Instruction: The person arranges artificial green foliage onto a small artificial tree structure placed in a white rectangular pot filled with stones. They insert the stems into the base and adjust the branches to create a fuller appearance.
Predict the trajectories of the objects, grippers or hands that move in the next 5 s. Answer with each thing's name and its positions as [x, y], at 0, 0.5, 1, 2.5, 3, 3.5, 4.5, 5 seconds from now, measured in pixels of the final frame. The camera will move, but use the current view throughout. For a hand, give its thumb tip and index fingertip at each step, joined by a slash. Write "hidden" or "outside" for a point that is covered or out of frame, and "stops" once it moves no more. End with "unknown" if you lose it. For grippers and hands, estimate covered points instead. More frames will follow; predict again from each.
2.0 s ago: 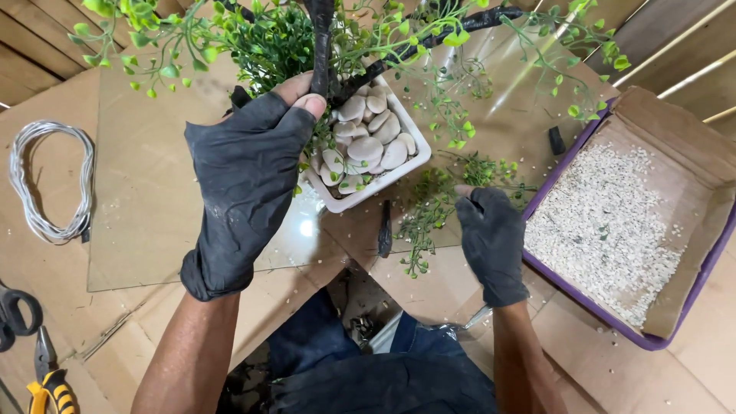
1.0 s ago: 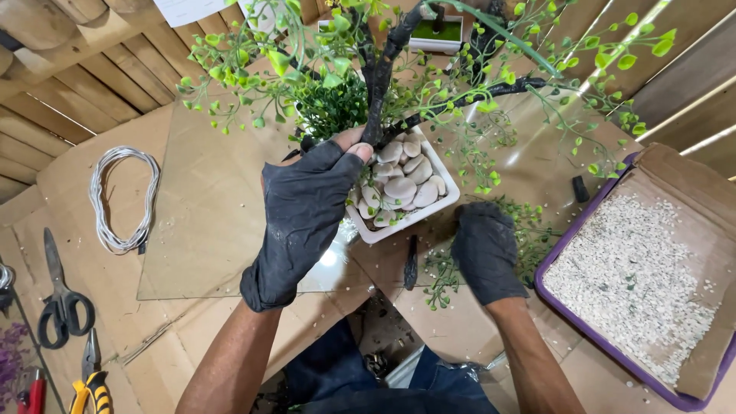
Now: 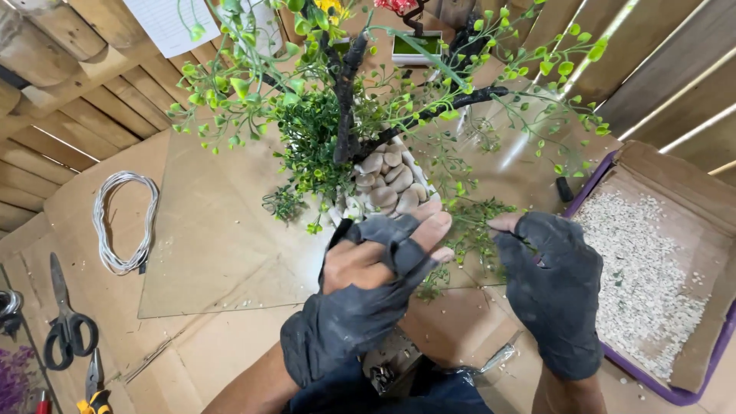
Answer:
green artificial sprig with round leaves: [466, 224] [480, 234] [499, 212] [508, 212] [504, 251] [484, 223] [495, 223] [460, 158]
left hand: [437, 244]/[435, 217] [414, 226]/[423, 222] [400, 229]/[409, 212] [412, 251]/[421, 251] [420, 271]/[419, 261] [411, 259]/[417, 265] [395, 271]/[394, 269] [304, 194]/[317, 177]
right hand: [503, 230]/[496, 224] [516, 232]/[520, 205] [500, 256]/[487, 200] [489, 232]/[465, 200] [434, 271]/[431, 263] [434, 252]/[437, 260] [448, 240]/[416, 227] [391, 169]/[401, 175]

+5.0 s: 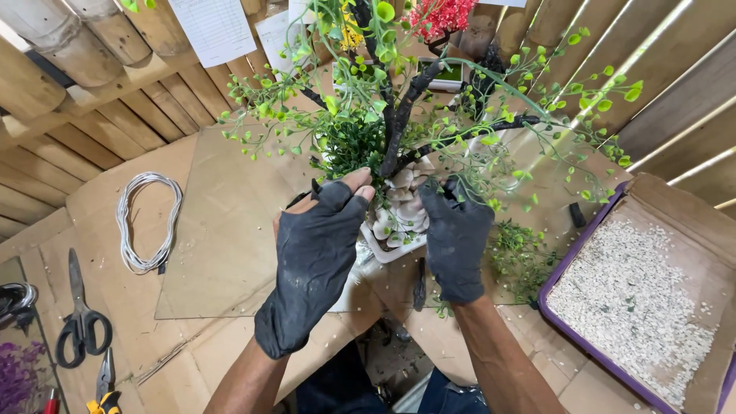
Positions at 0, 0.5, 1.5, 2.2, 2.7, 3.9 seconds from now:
green artificial sprig with round leaves: [489, 178] [473, 164] [470, 157] [466, 159] [467, 162] [462, 155]
left hand: [342, 204]/[354, 188] [380, 187]/[370, 174] [345, 196]/[356, 185] [387, 187]/[376, 157] [385, 189]/[376, 169] [375, 184]/[373, 167]
right hand: [422, 186]/[430, 192] [423, 185]/[412, 173] [413, 157]/[406, 159] [410, 170]/[421, 157] [404, 171]/[419, 156] [401, 173]/[411, 178]

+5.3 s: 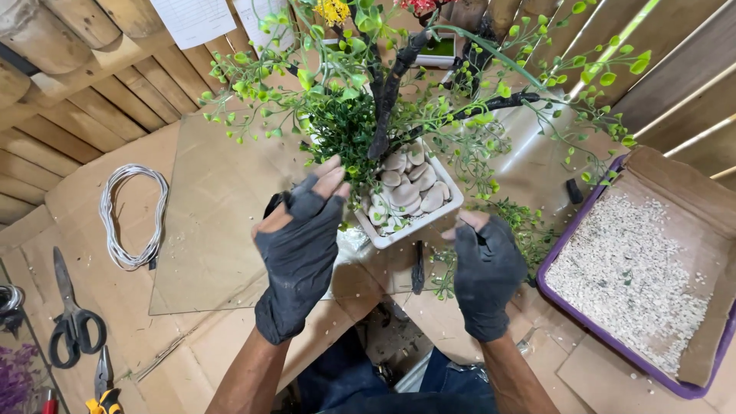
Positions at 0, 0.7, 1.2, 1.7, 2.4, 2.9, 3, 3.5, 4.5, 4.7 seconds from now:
left hand: [308, 189]/[324, 171] [321, 257]/[327, 277] [336, 260]/[331, 245] [334, 258]/[331, 246] [318, 269]/[321, 259] [340, 257]/[334, 251] [345, 251]/[337, 246] [344, 249]/[335, 246] [380, 295]/[375, 286] [421, 302]/[434, 292]
right hand: [461, 219]/[463, 209] [461, 251]/[469, 258] [459, 251]/[470, 250] [459, 252]/[469, 251] [476, 248]/[482, 268] [514, 247]/[507, 237] [498, 240]/[497, 232] [473, 244]/[476, 234] [523, 261]/[528, 262] [504, 281]/[509, 291]

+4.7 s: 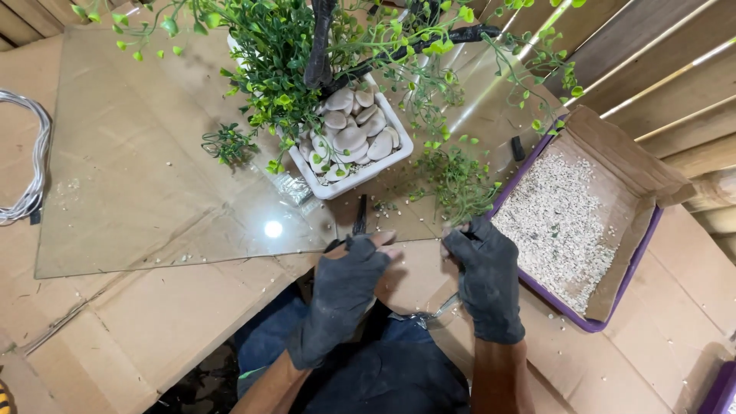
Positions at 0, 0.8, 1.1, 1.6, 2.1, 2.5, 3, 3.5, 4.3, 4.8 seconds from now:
green artificial sprig with round leaves: [462, 190] [458, 229] [454, 236] [434, 233] [423, 232] [409, 156] [381, 138] [379, 136] [372, 137] [370, 145]
left hand: [363, 255]/[376, 245] [403, 250]/[403, 237] [382, 237]/[381, 231] [360, 231]/[359, 212] [350, 227]/[351, 208] [319, 220]/[313, 199] [298, 214]/[298, 196] [290, 206]/[294, 197] [291, 212]/[294, 199] [293, 205]/[297, 197]
right hand: [446, 231]/[450, 240] [418, 245]/[426, 228] [409, 236]/[397, 229] [382, 215]/[379, 208] [371, 210]/[375, 204] [365, 119]/[374, 133] [356, 102]/[371, 129] [360, 106]/[383, 139] [355, 104]/[366, 123] [358, 105]/[366, 109]

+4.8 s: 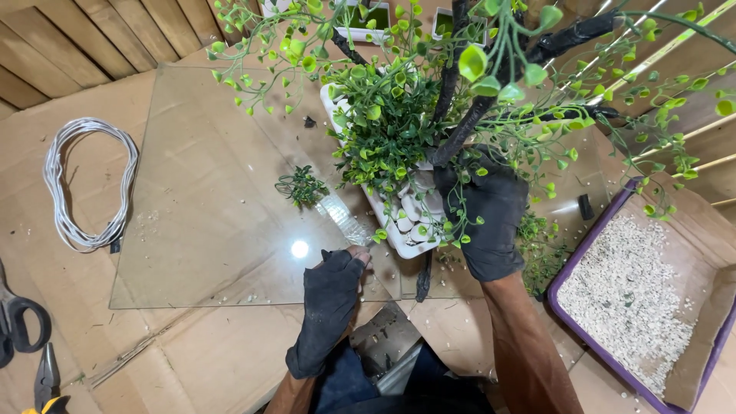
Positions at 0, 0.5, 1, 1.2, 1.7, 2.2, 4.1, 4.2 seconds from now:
green artificial sprig with round leaves: [452, 207] [436, 209] [433, 207] [428, 205] [428, 209] [442, 205] [430, 209] [430, 209]
left hand: [361, 256]/[364, 247] [353, 230]/[347, 214] [425, 181]/[423, 142] [387, 170]/[411, 153] [366, 156]/[418, 153] [386, 178]/[398, 167] [417, 352]/[383, 378] [414, 331]/[390, 336]
right hand: [444, 167]/[451, 172] [447, 183]/[459, 198] [448, 180]/[455, 202] [449, 199]/[452, 195] [450, 182]/[452, 201] [452, 175]/[455, 167] [487, 285]/[486, 272] [488, 284]/[485, 275]

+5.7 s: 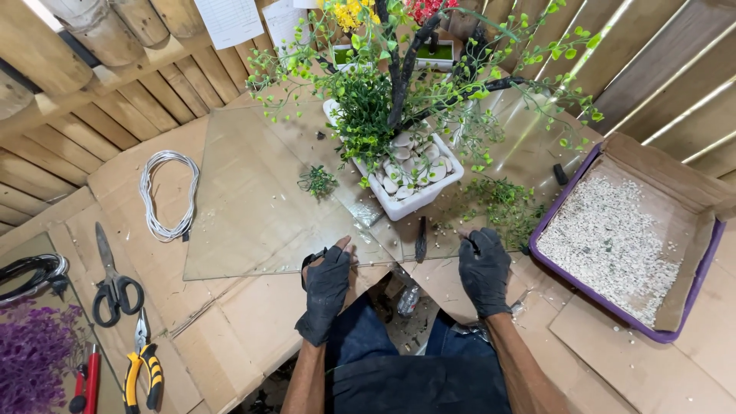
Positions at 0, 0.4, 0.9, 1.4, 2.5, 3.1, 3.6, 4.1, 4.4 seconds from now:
green artificial sprig with round leaves: hidden hidden hidden hidden [483, 201] [473, 213] [474, 221] [491, 210] [486, 208]
left hand: [357, 246]/[356, 250] [349, 248]/[351, 245] [351, 245]/[350, 247] [350, 244]/[347, 235] [354, 248]/[349, 240] [418, 246]/[403, 225] [422, 229]/[425, 225] [421, 223]/[430, 216] [415, 213]/[426, 212]
right hand: [461, 239]/[462, 230] [464, 240]/[465, 234] [461, 242]/[462, 236] [470, 223]/[471, 214] [490, 193]/[484, 181] [499, 206]/[496, 202] [498, 211]/[499, 205] [458, 249]/[471, 218] [442, 238]/[457, 231]

